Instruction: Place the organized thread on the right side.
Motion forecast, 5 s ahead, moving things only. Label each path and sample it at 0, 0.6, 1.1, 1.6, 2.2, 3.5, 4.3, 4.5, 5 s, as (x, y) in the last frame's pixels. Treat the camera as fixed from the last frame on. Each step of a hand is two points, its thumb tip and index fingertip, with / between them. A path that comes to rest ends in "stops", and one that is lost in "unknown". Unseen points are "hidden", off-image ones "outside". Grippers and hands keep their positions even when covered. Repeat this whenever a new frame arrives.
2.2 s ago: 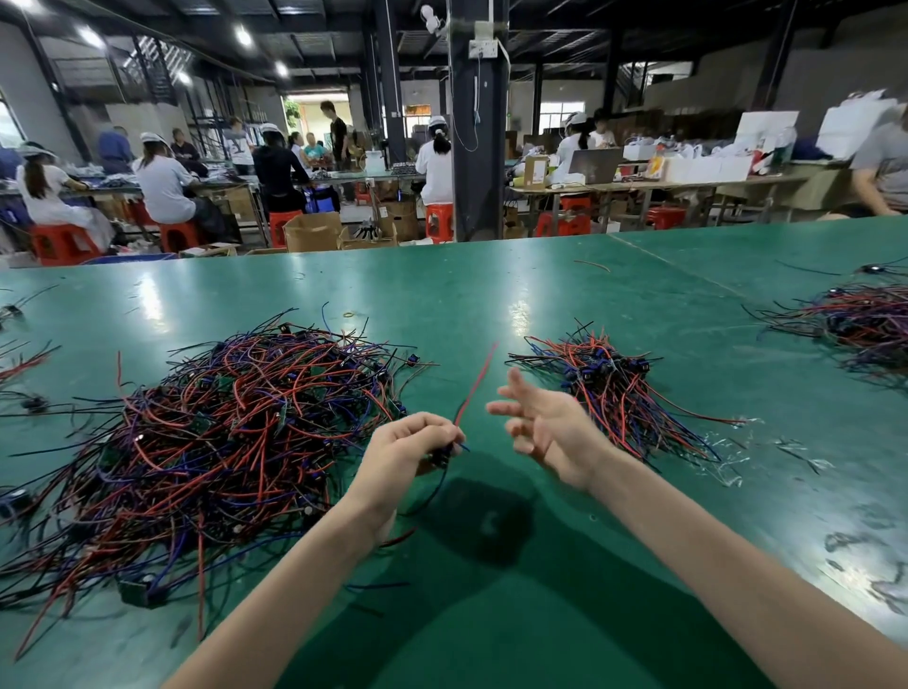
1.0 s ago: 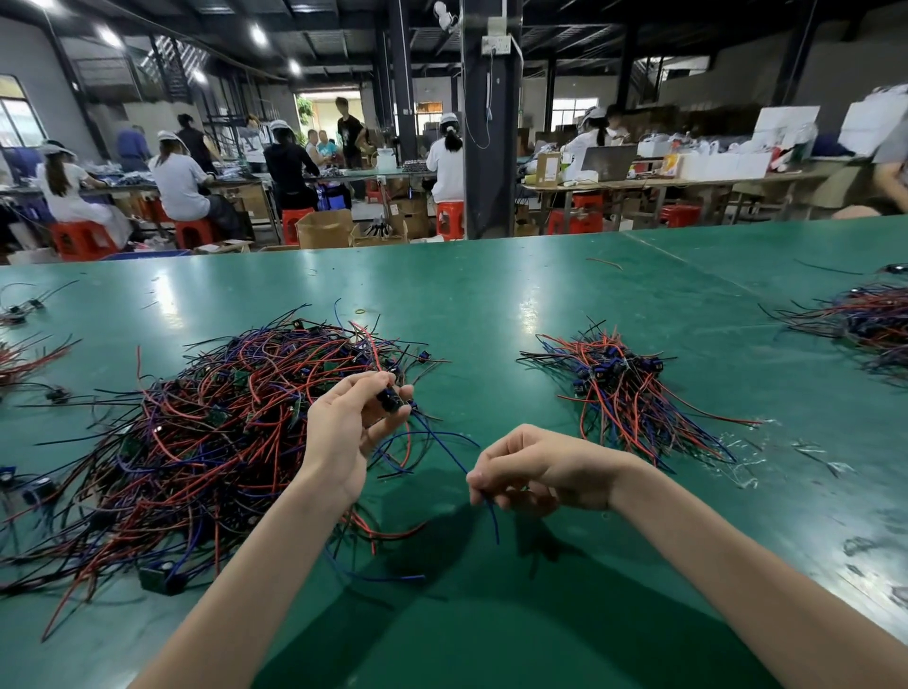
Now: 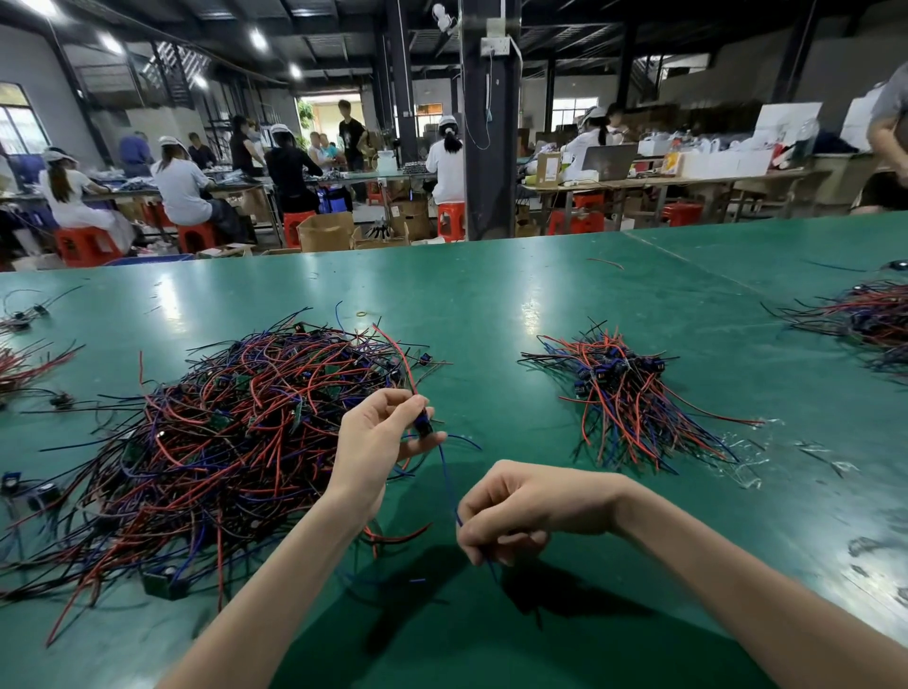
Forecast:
small circuit module with colored wires: (423, 423) (409, 414) (407, 413) (401, 410) (401, 407) (476, 389) (632, 379) hidden hidden
left hand: (419, 397)/(424, 405) (401, 390)/(407, 395) (399, 387)/(405, 393) (392, 388)/(396, 392) (391, 386)/(395, 390) (442, 403)/(452, 398) (457, 433)/(469, 430) (418, 403)/(433, 398) (267, 398)/(277, 393)
right hand: (459, 537)/(475, 560) (466, 532)/(504, 553) (477, 528)/(502, 552) (473, 517)/(511, 531) (464, 459)/(461, 527) (486, 395)/(477, 410) (632, 368)/(645, 376) (609, 359)/(617, 377) (542, 424)/(511, 404)

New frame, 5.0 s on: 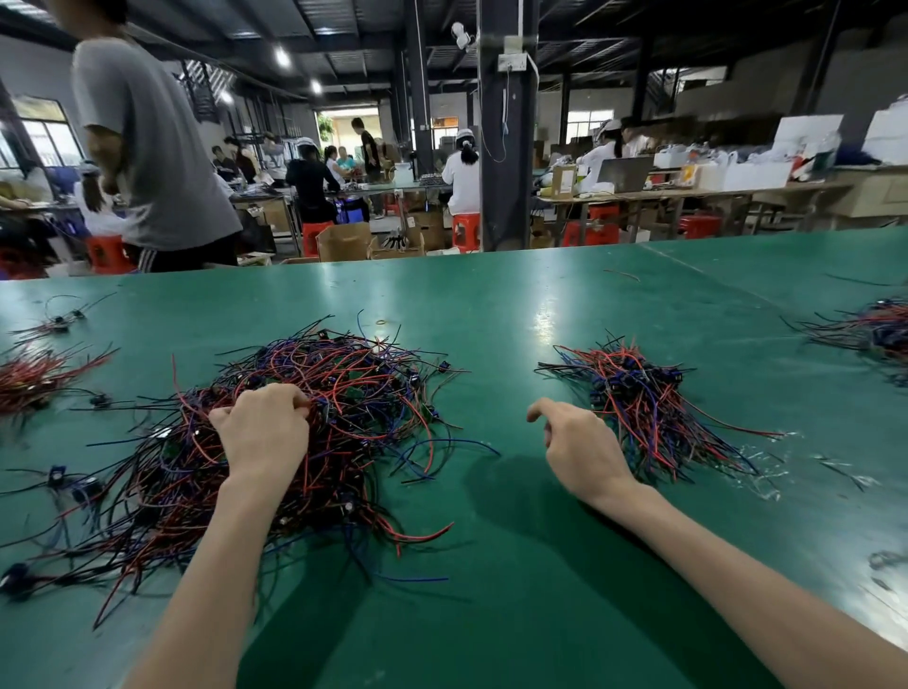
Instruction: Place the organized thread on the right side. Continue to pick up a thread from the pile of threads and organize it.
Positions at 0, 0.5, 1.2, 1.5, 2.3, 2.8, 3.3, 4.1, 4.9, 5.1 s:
small circuit module with colored wires: hidden (303, 374) (466, 422) (490, 452) (534, 425) (510, 454) (504, 459) (496, 476) (499, 474) (505, 466)
left hand: (296, 400)/(305, 396) (302, 345)/(297, 336) (429, 375)/(442, 377) (468, 402)/(483, 406) (465, 419)/(472, 395) (504, 460)/(508, 465) (503, 452)/(509, 453) (501, 462)/(521, 467) (501, 459)/(524, 464) (506, 454)/(527, 458)
right hand: (560, 431)/(529, 411) (553, 424)/(531, 421) (485, 418)/(468, 451) (486, 434)/(468, 428) (529, 405)/(535, 386) (498, 435)/(511, 412) (497, 425)/(498, 421) (548, 399)/(539, 415) (576, 371)/(586, 402) (585, 370)/(567, 389)

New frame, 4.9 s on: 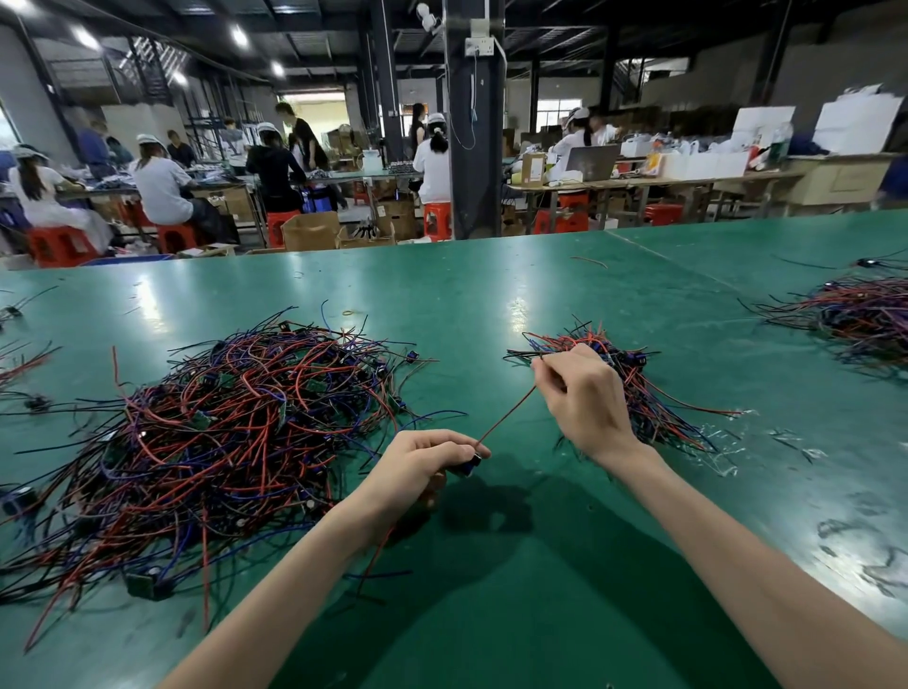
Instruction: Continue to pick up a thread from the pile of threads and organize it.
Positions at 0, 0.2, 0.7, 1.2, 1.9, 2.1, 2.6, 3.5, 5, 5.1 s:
small circuit module with colored wires: (465, 463) (471, 455) (492, 461) (456, 439) (475, 419) (486, 403) (490, 395) (470, 420) (516, 379) (522, 373)
left hand: (467, 449)/(490, 453) (472, 443)/(493, 447) (476, 470)/(489, 448) (453, 435)/(456, 429) (462, 435)/(453, 442) (468, 432)/(461, 428) (475, 429)/(472, 445) (462, 433)/(465, 448) (486, 465)/(505, 461) (487, 458)/(503, 466)
right hand: (542, 357)/(552, 388) (551, 356)/(533, 375) (541, 358)/(520, 374) (455, 431)/(454, 434) (469, 403)/(470, 413) (479, 390)/(481, 395) (486, 381)/(486, 386) (462, 406)/(463, 416) (497, 387)/(508, 381) (502, 381)/(512, 376)

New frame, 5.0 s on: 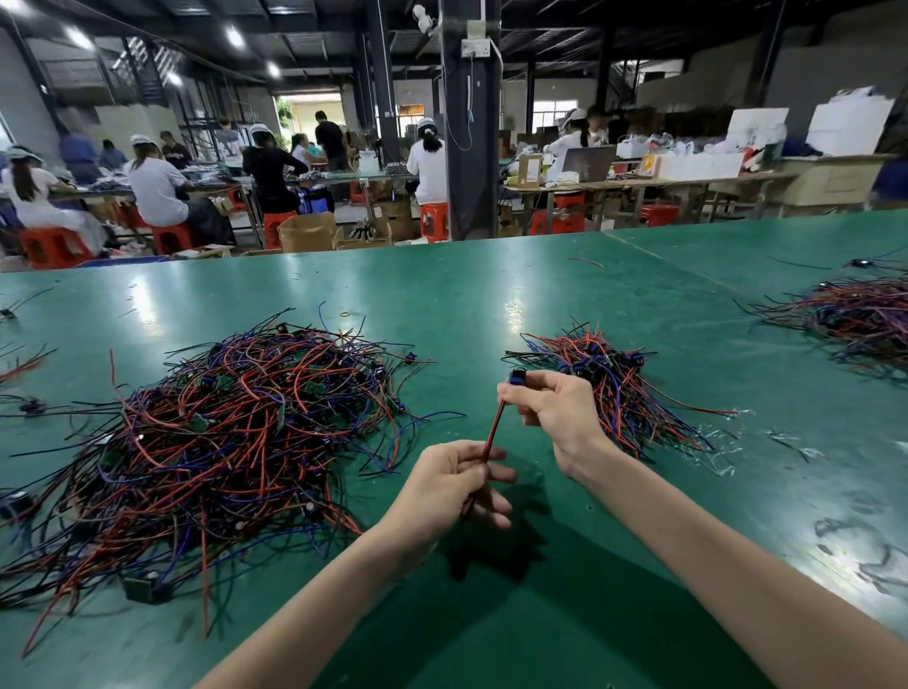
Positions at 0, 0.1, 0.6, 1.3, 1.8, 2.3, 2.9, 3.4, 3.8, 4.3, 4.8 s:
small circuit module with colored wires: (515, 381) (521, 375) (533, 369) (536, 372) (533, 371) (535, 369) (532, 356) (593, 324) hidden hidden hidden
left hand: (485, 467)/(504, 463) (486, 461)/(502, 468) (490, 462)/(492, 480) (515, 486)/(513, 495) (519, 491)/(503, 501) (513, 484)/(522, 499) (521, 479)/(524, 494) (522, 470)/(525, 457) (507, 454)/(513, 449) (238, 366)/(242, 369) (245, 334)/(250, 340)
right hand: (496, 389)/(506, 383) (501, 383)/(511, 378) (513, 376)/(523, 370) (516, 380)/(526, 372) (513, 380)/(523, 373) (515, 379)/(526, 372) (515, 368)/(519, 360) (597, 339)/(600, 336) (595, 364)/(602, 348) (528, 424)/(503, 413) (526, 424)/(504, 422)

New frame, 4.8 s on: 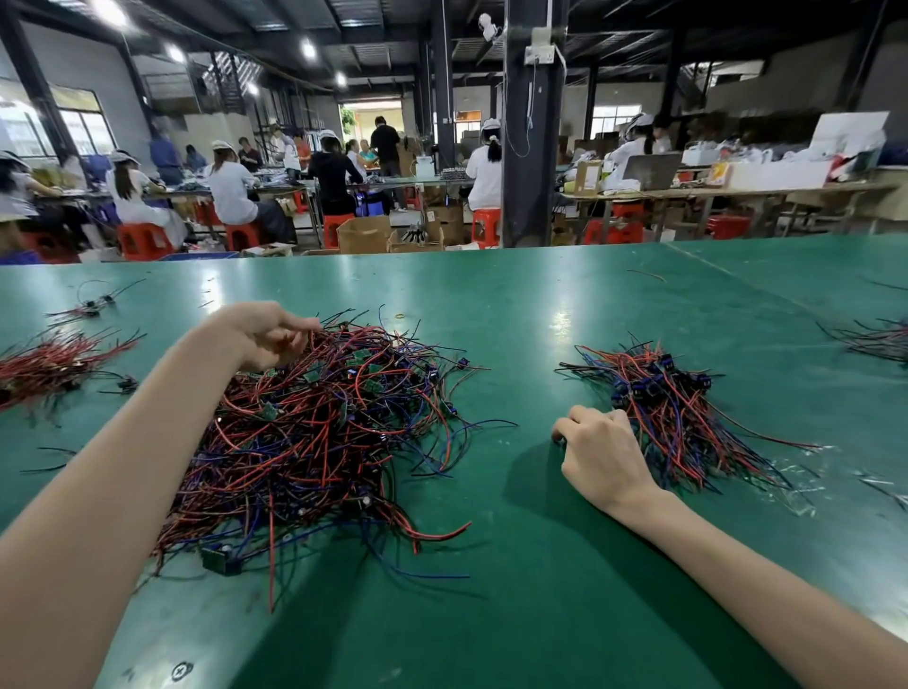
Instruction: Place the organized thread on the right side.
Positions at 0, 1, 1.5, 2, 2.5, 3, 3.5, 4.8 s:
small circuit module with colored wires: (315, 341) (520, 316) (579, 409) (540, 436) (540, 441) (540, 456) (552, 472) (535, 466)
left hand: (315, 330)/(319, 336) (442, 342)/(459, 336) (537, 454)/(546, 458) (546, 450)/(547, 467) (543, 470)/(530, 477) (538, 474)/(541, 464) (547, 492)/(555, 482) (525, 480)/(533, 468)
right hand: (580, 438)/(556, 434) (544, 408)/(521, 410) (571, 384)/(554, 389) (540, 425)/(528, 414) (539, 430)/(536, 423) (544, 418)/(542, 418) (598, 380)/(594, 392) (615, 380)/(611, 383)

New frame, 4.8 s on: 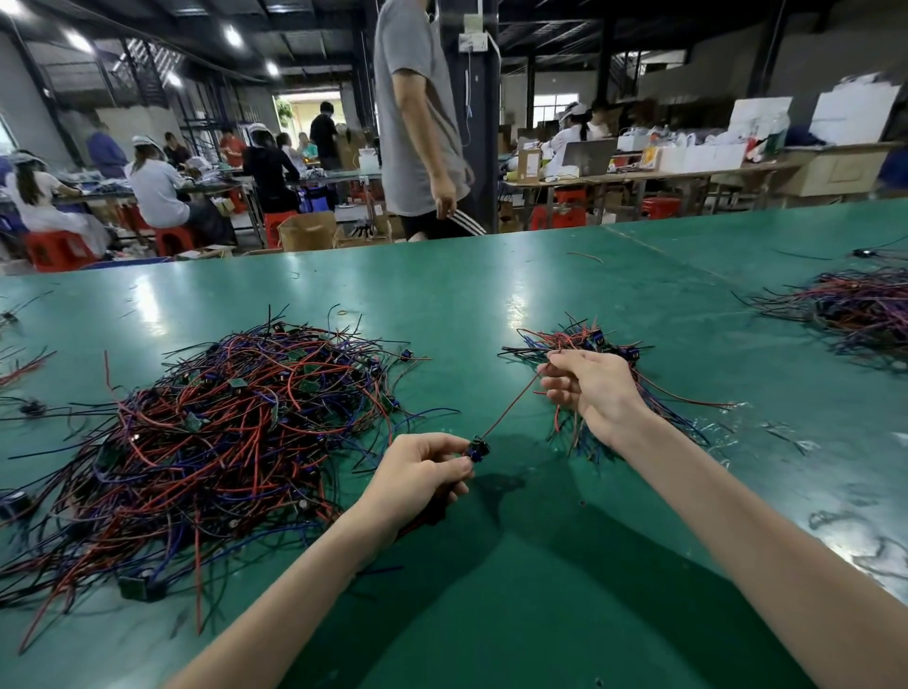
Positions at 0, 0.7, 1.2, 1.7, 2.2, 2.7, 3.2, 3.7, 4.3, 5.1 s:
small circuit module with colored wires: (477, 450) (477, 458) (490, 462) (491, 462) (469, 421) (478, 409) (503, 379) (523, 369) (535, 372) (596, 291)
left hand: (468, 466)/(474, 452) (466, 471)/(494, 444) (481, 478)/(512, 447) (484, 476)/(514, 448) (463, 441)/(450, 406) (468, 450)/(469, 459) (465, 449)/(474, 461) (475, 443)/(486, 453) (490, 459)/(506, 458) (495, 469)/(508, 456)
right hand: (550, 359)/(546, 361) (556, 364)/(552, 366) (550, 371)/(547, 366) (544, 367)/(540, 368) (454, 433)/(442, 443) (460, 419)/(460, 429) (484, 385)/(486, 391) (513, 361)/(512, 371) (515, 380)/(524, 380) (580, 293)/(593, 288)

